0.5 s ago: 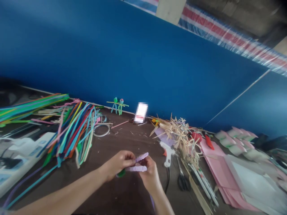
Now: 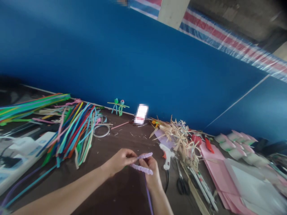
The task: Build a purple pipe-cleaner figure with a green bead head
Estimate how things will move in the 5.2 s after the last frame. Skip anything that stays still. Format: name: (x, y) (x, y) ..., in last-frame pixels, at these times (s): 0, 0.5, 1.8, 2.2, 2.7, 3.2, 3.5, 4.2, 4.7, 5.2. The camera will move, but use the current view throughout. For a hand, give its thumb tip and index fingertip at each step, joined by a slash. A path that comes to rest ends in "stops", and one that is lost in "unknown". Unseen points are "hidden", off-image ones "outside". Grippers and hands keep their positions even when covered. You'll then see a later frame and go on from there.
purple pipe-cleaner figure with green bead head: (136, 162) (135, 163) (130, 162) (131, 158) (129, 157) (129, 157) (129, 158) (131, 161) (130, 155) (128, 156)
long purple pipe cleaner: (148, 195) (147, 195) (167, 195) (162, 187) (160, 186) (161, 187) (160, 185) (154, 193) (147, 198) (153, 186)
left hand: (138, 159)/(138, 161) (135, 157)/(136, 159) (131, 158)/(133, 144) (130, 151)/(133, 150) (135, 154)/(134, 156) (134, 157)/(133, 158) (133, 159)/(133, 159) (136, 164)/(134, 164) (136, 156)/(134, 154) (136, 159)/(135, 160)
right hand: (140, 158)/(140, 158) (138, 161)/(136, 161) (140, 167)/(138, 162) (141, 161)/(139, 155) (137, 162)/(134, 160) (137, 163)/(135, 163) (138, 162)/(136, 164) (138, 162)/(139, 162) (136, 160)/(135, 165) (142, 161)/(140, 163)

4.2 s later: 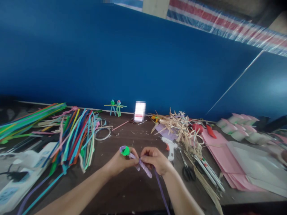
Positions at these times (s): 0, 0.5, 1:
long purple pipe cleaner: (159, 184) (153, 190) (158, 178)
left hand: (139, 160)/(137, 160) (138, 152)/(136, 151) (138, 155)/(138, 156)

